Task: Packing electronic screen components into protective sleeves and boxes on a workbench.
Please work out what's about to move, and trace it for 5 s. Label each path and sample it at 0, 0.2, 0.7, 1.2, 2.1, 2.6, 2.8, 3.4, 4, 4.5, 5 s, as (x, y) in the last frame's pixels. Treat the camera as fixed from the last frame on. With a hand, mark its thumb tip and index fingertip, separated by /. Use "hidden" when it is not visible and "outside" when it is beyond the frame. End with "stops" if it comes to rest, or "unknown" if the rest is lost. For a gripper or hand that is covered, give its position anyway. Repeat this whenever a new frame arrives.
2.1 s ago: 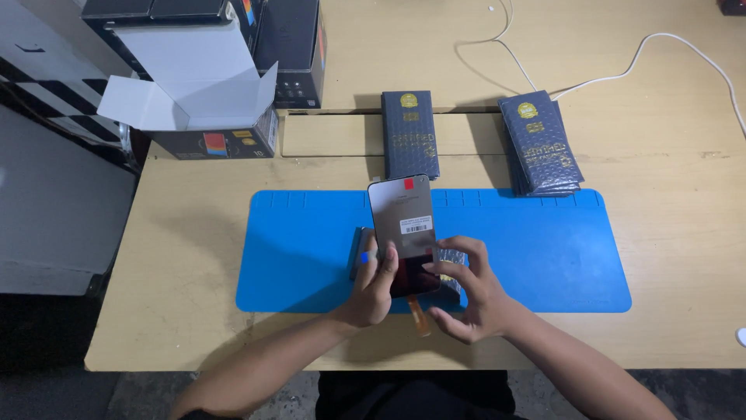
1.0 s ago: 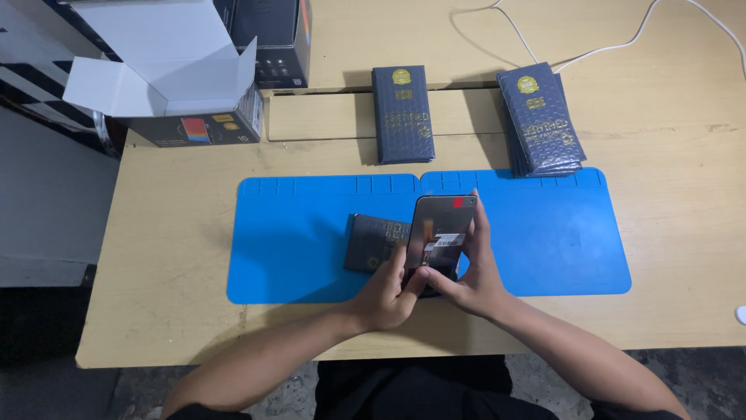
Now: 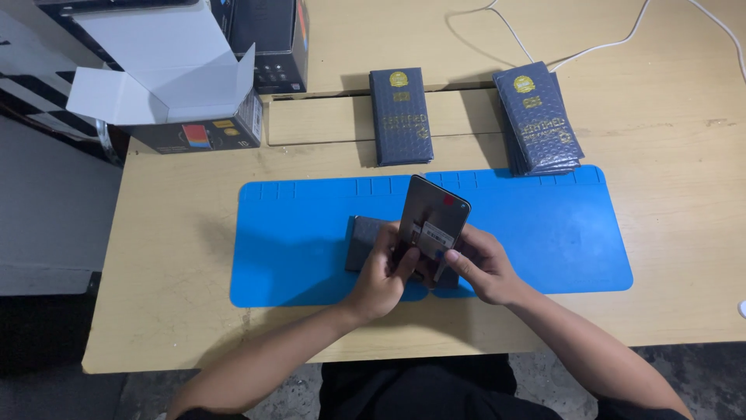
phone screen with orange flex cable: (430, 230) (437, 240) (432, 239) (405, 208) (449, 200) (482, 255) (480, 282) (460, 289) (432, 301) (439, 324) (440, 324)
dark bubble sleeve with gold print: (390, 250) (390, 250) (390, 250) (390, 250) (390, 250) (408, 253) (405, 245) (411, 267) (425, 252) stops
left hand: (417, 248)/(422, 236) (424, 254)/(442, 253) (381, 219)/(414, 228) (372, 201)/(382, 199) (410, 238)/(414, 204) (433, 285)/(423, 217) (422, 271)/(411, 204) (396, 226)/(435, 237) (402, 240)/(401, 221) (398, 244)/(401, 223) (398, 235)/(387, 235)
right hand: (442, 251)/(426, 225) (436, 275)/(432, 217) (466, 216)/(468, 198) (452, 228)/(456, 224) (497, 198)/(486, 206) (507, 211)/(486, 206) (495, 231)/(472, 240) (475, 238)/(450, 240) (430, 257)/(426, 274) (417, 285)/(431, 305) (415, 286)/(430, 304)

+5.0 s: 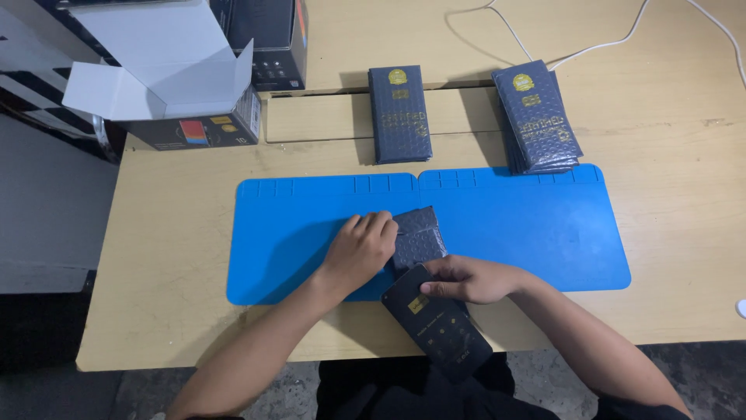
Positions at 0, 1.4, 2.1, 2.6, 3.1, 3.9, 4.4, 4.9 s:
phone screen with orange flex cable: (437, 322) (449, 340) (456, 217) (420, 258) hidden hidden hidden hidden
dark bubble sleeve with gold print: (421, 250) (409, 276) (402, 333) (407, 331) (410, 307) (423, 292) (424, 263) (412, 270)
left hand: (395, 233)/(385, 233) (375, 221)/(403, 210) (377, 225)/(439, 250) (368, 229)/(426, 239) (345, 209)/(400, 220) (417, 254)/(415, 247) (401, 233)/(405, 233) (399, 228)/(381, 225)
right hand: (412, 283)/(428, 301) (427, 305)/(434, 321) (493, 200)/(486, 190) (437, 246)/(440, 213) (417, 262)/(410, 251) (440, 236)/(432, 226) (460, 214)/(450, 207) (440, 228)/(435, 214)

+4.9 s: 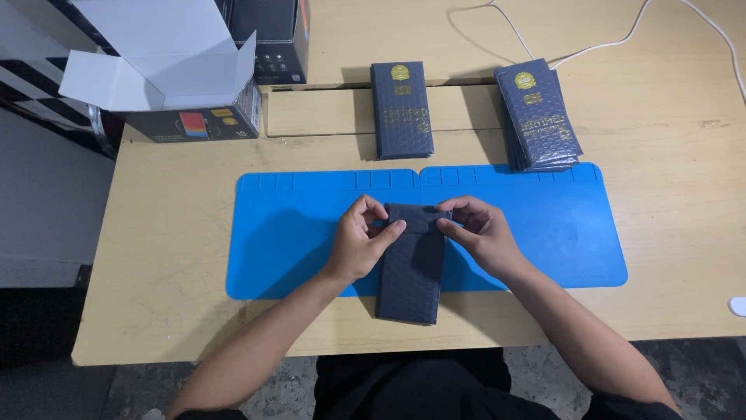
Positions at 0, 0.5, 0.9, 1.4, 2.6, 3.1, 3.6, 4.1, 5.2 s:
dark bubble sleeve with gold print: (413, 264) (414, 255) (408, 253) (417, 258) (534, 107) (547, 104) (542, 107) (547, 111) (547, 111)
dark bubble sleeve with gold print: (402, 108) (402, 108) (402, 108) (402, 108) (402, 108) (402, 108) (402, 108) (402, 108) (388, 247)
left hand: (400, 222)/(382, 219) (396, 225)/(397, 200) (384, 210)/(383, 206) (384, 215)/(380, 199) (386, 214)/(388, 214) (389, 216)/(394, 219) (392, 219)/(397, 222) (393, 224)/(399, 227) (425, 299)/(377, 195)
right hand: (440, 223)/(436, 209) (441, 218)/(440, 203) (438, 222)/(439, 202) (434, 235)/(417, 229) (513, 135)/(548, 106) (519, 131)/(563, 104) (512, 136)/(559, 110) (432, 152)/(438, 134) (407, 296)/(401, 258)

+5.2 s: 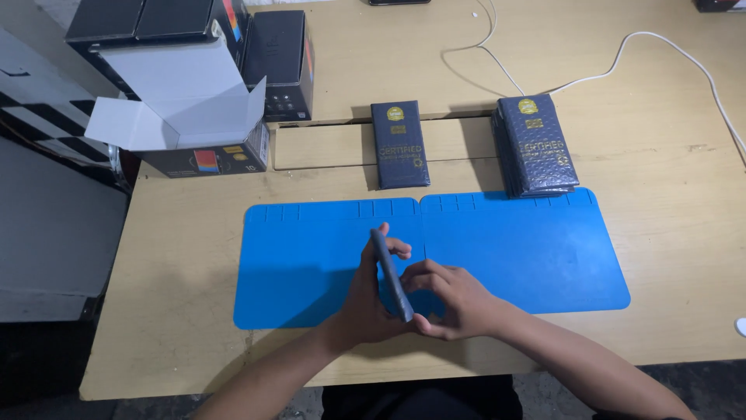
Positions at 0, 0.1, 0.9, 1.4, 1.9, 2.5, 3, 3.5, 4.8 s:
dark bubble sleeve with gold print: (392, 275) (400, 269) (410, 274) (407, 266) (402, 259) (398, 257) (399, 246) (388, 245) (407, 262)
left hand: (429, 327)/(380, 226) (427, 329)/(390, 225) (408, 295)/(434, 234) (422, 292)/(427, 232) (419, 283)/(410, 223) (416, 275)/(406, 222) (406, 269)/(400, 216) (401, 267)/(384, 211) (413, 284)/(432, 251)
right hand: (412, 324)/(405, 287) (422, 313)/(409, 273) (453, 252)/(432, 259) (450, 231)/(439, 244) (463, 216)/(456, 223) (454, 236)/(443, 259) (473, 214)/(463, 234) (469, 222)/(473, 190) (446, 268)/(436, 271)

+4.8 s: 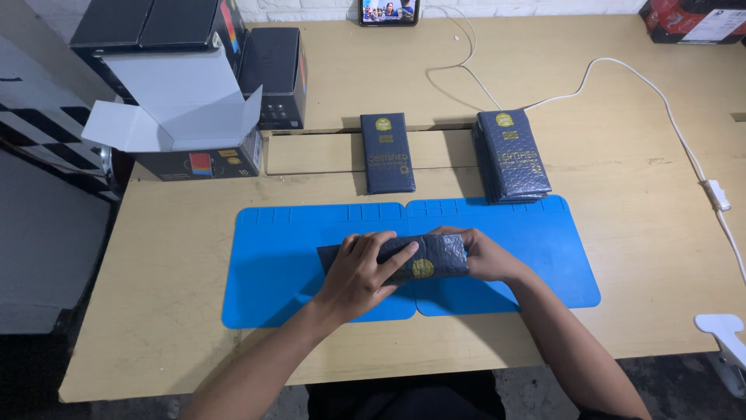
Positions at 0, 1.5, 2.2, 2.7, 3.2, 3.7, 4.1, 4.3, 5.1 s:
dark bubble sleeve with gold print: (394, 258) (297, 215) (287, 228) stops
phone screen with orange flex cable and blue tab: hidden (468, 218) (423, 224) (402, 230) (405, 221) (437, 221) (460, 222) (457, 230) (395, 213)
left hand: (399, 280)/(417, 247) (330, 217)/(280, 201) (342, 215)/(332, 203) (364, 231)/(363, 217) (361, 228)/(366, 218) (393, 260)/(397, 240) (401, 277)/(418, 254) (385, 255)/(422, 281) (389, 259)/(398, 263)
right hand: (431, 261)/(421, 265) (510, 188)/(484, 191) (462, 209)/(453, 199) (439, 236)/(429, 218) (444, 233)/(438, 215) (458, 220)/(453, 200) (455, 235)/(449, 213) (452, 241)/(444, 227) (416, 261)/(409, 262)

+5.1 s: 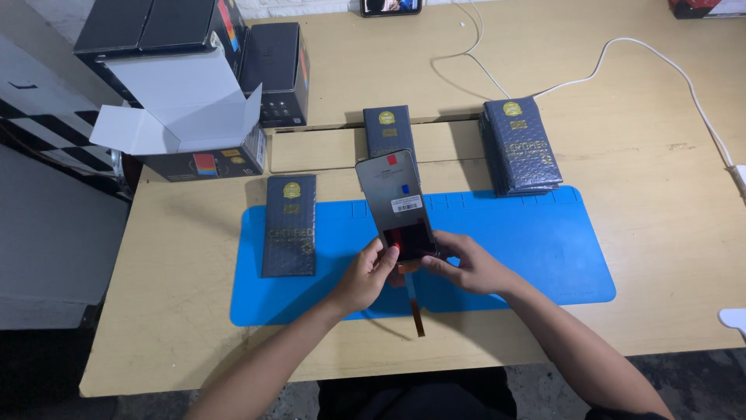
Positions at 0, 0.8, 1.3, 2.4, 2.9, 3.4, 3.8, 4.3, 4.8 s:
phone screen with orange flex cable and blue tab: (397, 207) (410, 202) (407, 200) (413, 202) (427, 184) (455, 164) (416, 188) (406, 196) (395, 207)
left hand: (393, 253)/(403, 257) (416, 261)/(416, 270) (411, 254)/(417, 278) (421, 258)/(411, 272) (417, 268)/(416, 245) (427, 294)/(432, 269) (412, 278)/(417, 269) (405, 269)/(413, 268) (409, 270)/(424, 268)
right hand: (418, 256)/(412, 257) (420, 249)/(413, 257) (424, 246)/(413, 247) (415, 258)/(417, 261) (433, 234)/(425, 230) (459, 206)/(448, 194) (427, 229)/(417, 221) (421, 239)/(410, 232) (421, 248)/(407, 254)

